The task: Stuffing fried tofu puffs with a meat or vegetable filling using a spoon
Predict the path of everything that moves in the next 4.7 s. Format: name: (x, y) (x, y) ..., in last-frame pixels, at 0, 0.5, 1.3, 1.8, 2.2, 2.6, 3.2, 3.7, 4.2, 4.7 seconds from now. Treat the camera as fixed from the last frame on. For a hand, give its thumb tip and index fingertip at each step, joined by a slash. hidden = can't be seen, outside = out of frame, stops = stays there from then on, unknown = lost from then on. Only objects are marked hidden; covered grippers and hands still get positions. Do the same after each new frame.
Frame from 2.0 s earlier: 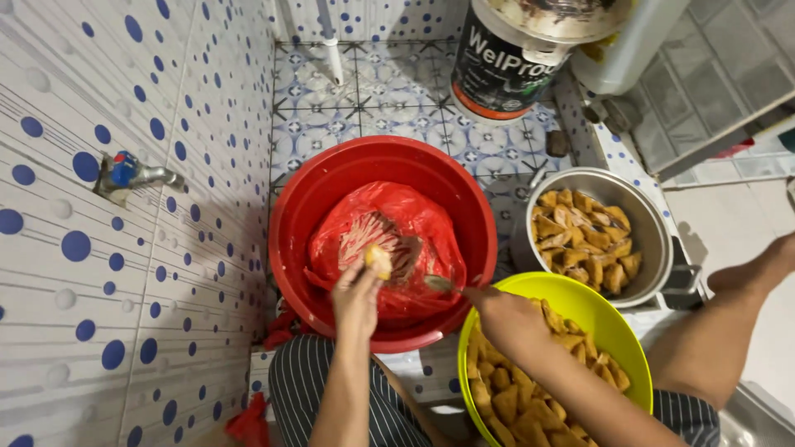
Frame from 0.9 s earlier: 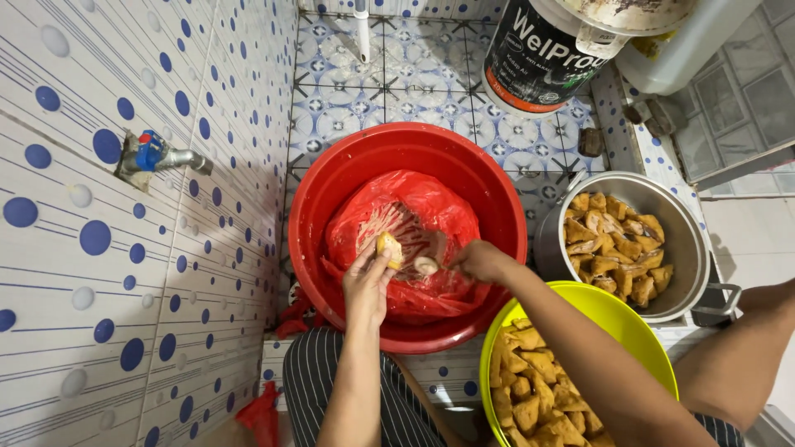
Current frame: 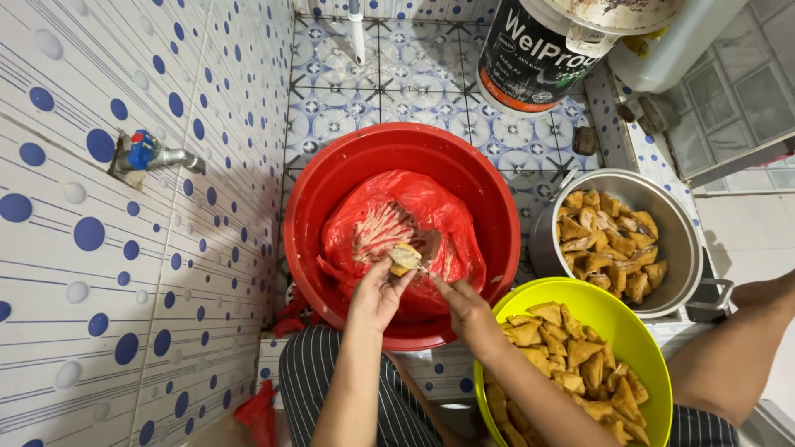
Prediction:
metal spoon: (425, 271) (443, 281) (454, 298) (465, 276) (558, 276) (648, 338) (683, 374) (683, 373) (689, 391) (694, 407)
fried tofu puff: (404, 258) (389, 254) (418, 260) (431, 276) (404, 273) (417, 283) (571, 239) (575, 268) stops
left hand: (389, 258)/(396, 254) (378, 256)/(385, 249) (412, 267)/(410, 250) (427, 277)/(428, 263) (397, 272)/(406, 260) (418, 274)/(420, 269) (587, 249)/(582, 237) (571, 277)/(581, 264) (627, 398)/(625, 392) (627, 410)/(624, 388)
right hand: (452, 301)/(433, 284) (490, 318)/(457, 288) (482, 313)/(466, 303) (498, 300)/(476, 284) (576, 309)/(566, 284) (663, 368)/(655, 350) (692, 403)/(682, 382) (690, 401)/(677, 381) (687, 417)/(676, 410) (684, 429)/(676, 423)

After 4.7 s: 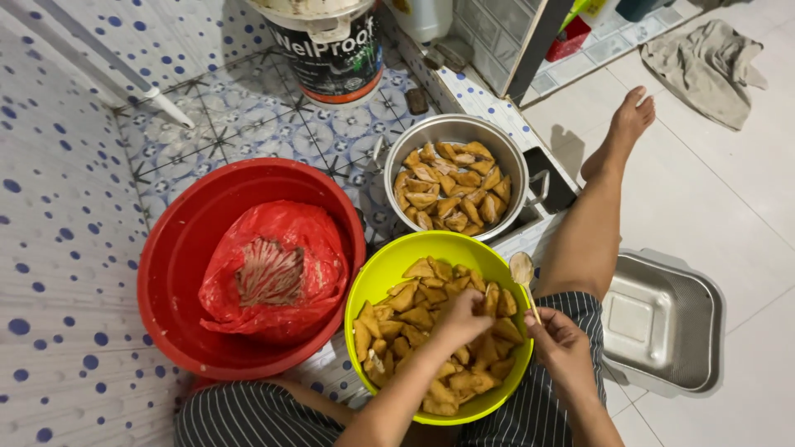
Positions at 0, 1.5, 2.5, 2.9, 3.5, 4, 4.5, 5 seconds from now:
metal spoon: (529, 296) (344, 285) (281, 256) (309, 260) (252, 262) (263, 274) (277, 283) (291, 281)
fried tofu puff: (478, 302) (344, 320) (238, 281) (237, 279) (237, 281) (238, 279) (248, 284) (238, 283)
left hand: (489, 323)/(487, 305) (332, 320)/(335, 311) (234, 284)/(231, 280) (232, 283)/(230, 280) (230, 285)/(231, 280) (224, 286)/(228, 283) (228, 291)/(237, 287) (222, 293)/(231, 287)
right hand: (526, 319)/(523, 316) (352, 308)/(349, 300) (297, 262)/(303, 264) (319, 253)/(320, 256) (271, 264)/(268, 257) (288, 287)/(272, 280) (316, 294)/(291, 285) (331, 291)/(301, 283)

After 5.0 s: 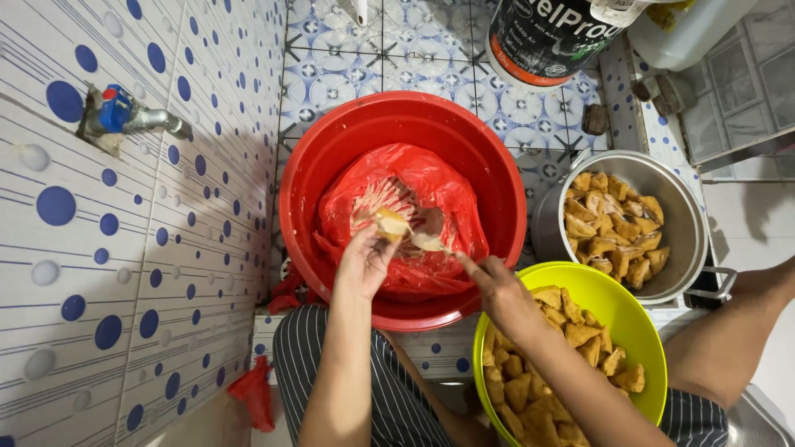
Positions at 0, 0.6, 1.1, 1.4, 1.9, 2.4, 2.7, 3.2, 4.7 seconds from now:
metal spoon: (447, 251) (457, 257) (449, 255) (444, 255) (442, 251) (446, 257) (489, 257) (456, 215) (435, 233)
fried tofu puff: (391, 223) (427, 242) (425, 241) (418, 241) (418, 233) (412, 235) (402, 226) (409, 231) (400, 227)
left hand: (373, 226)/(382, 224) (417, 241)/(416, 232) (398, 226)/(406, 228) (405, 229)/(399, 232) (415, 233)/(405, 226) (394, 231)/(402, 229) (391, 229)/(393, 223) (404, 232)/(401, 224) (391, 227)/(389, 225)
right hand: (484, 282)/(460, 259) (483, 271)/(465, 258) (474, 263)/(456, 253) (470, 273)/(455, 262) (466, 279)/(448, 260) (483, 299)/(459, 270) (505, 288)/(494, 269) (482, 247)/(465, 231) (451, 257)/(441, 237)

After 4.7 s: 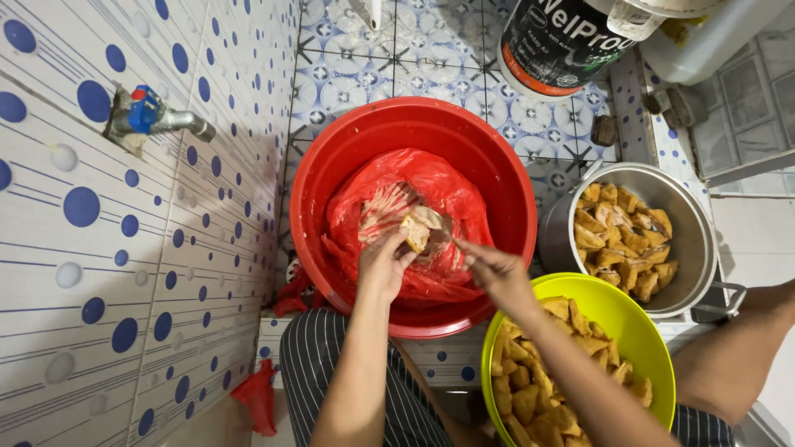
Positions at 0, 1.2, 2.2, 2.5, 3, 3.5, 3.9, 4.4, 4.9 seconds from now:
metal spoon: (451, 238) (473, 250) (486, 264) (575, 273) (636, 366) (611, 389) (593, 362) (559, 370) (535, 368)
fried tofu puff: (416, 231) (410, 227) (445, 260) (427, 254) (531, 252) (639, 196) (683, 203) hidden hidden
left hand: (405, 230)/(403, 228) (392, 227)/(397, 225) (432, 256)/(434, 248) (413, 252)/(421, 248) (510, 246)/(513, 233) (645, 202)/(616, 179) (635, 283)/(617, 292) (569, 362)/(571, 365) (547, 360)/(545, 363)
right hand: (467, 263)/(457, 242) (493, 281)/(478, 259) (516, 288)/(497, 268) (592, 304)/(582, 279) (652, 401)/(643, 377) outside outside outside outside

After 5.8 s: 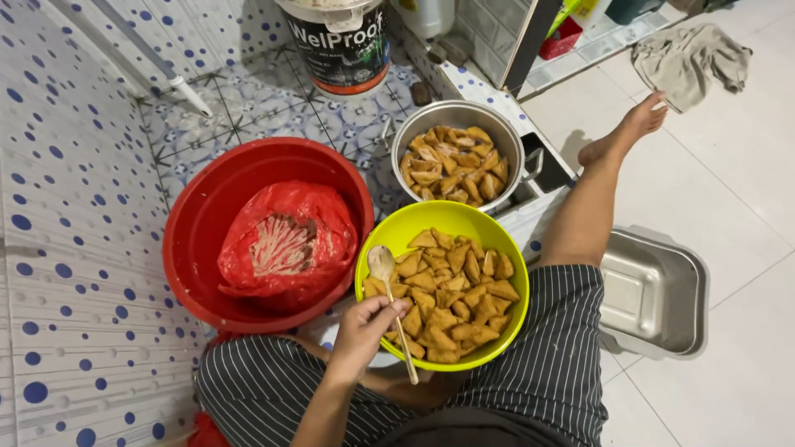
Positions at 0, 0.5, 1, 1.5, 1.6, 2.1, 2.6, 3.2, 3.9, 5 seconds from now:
metal spoon: (395, 315) (403, 313) (410, 304) (468, 255) (484, 250) (548, 255) (530, 267) (478, 270) (390, 266) (311, 246)
fried tofu puff: hidden hidden hidden hidden hidden hidden (465, 271) (454, 292) (370, 306) (266, 256)
left hand: (401, 305)/(409, 301) (411, 302)/(417, 308) (419, 297)/(421, 310) (480, 263)/(487, 257) (494, 262)/(499, 251) (467, 276)/(459, 249) (464, 274)/(465, 261) (452, 305)/(446, 290) (361, 304)/(368, 283) (261, 257)/(260, 256)
right hand: (666, 93)/(666, 112) (669, 93)/(669, 115) (672, 96)/(673, 116) (478, 293)/(468, 283) (496, 283)/(484, 279) (551, 280)/(536, 270) (516, 289)/(517, 287) (458, 300)/(465, 295) (380, 298)/(379, 290) (325, 241)/(328, 243)

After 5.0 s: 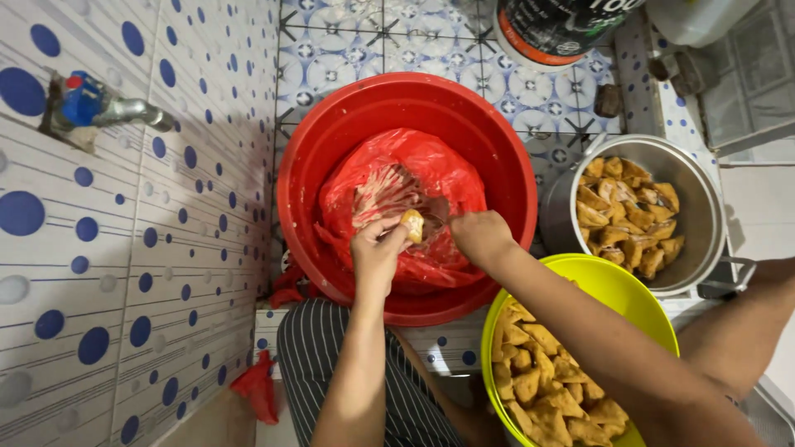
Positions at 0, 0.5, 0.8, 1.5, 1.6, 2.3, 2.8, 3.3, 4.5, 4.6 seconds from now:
metal spoon: (443, 225) (435, 233) (437, 254) (453, 233) (448, 233) (449, 254) (480, 256) (459, 264) (433, 230) (431, 234)
left hand: (410, 225)/(402, 218) (404, 222)/(397, 214) (404, 220)/(395, 212) (402, 222)/(399, 217) (402, 223)/(401, 220) (392, 226)/(400, 226) (405, 222)/(404, 215) (417, 233)/(411, 220) (401, 217)/(392, 203) (399, 215)/(391, 203)
right hand: (464, 229)/(462, 231) (459, 237)/(452, 222) (453, 257)/(449, 256) (474, 256)/(462, 240) (468, 262)/(457, 245) (480, 283)/(460, 264) (503, 283)/(489, 262) (485, 282)/(470, 272) (453, 233)/(452, 238) (453, 238)/(450, 242)

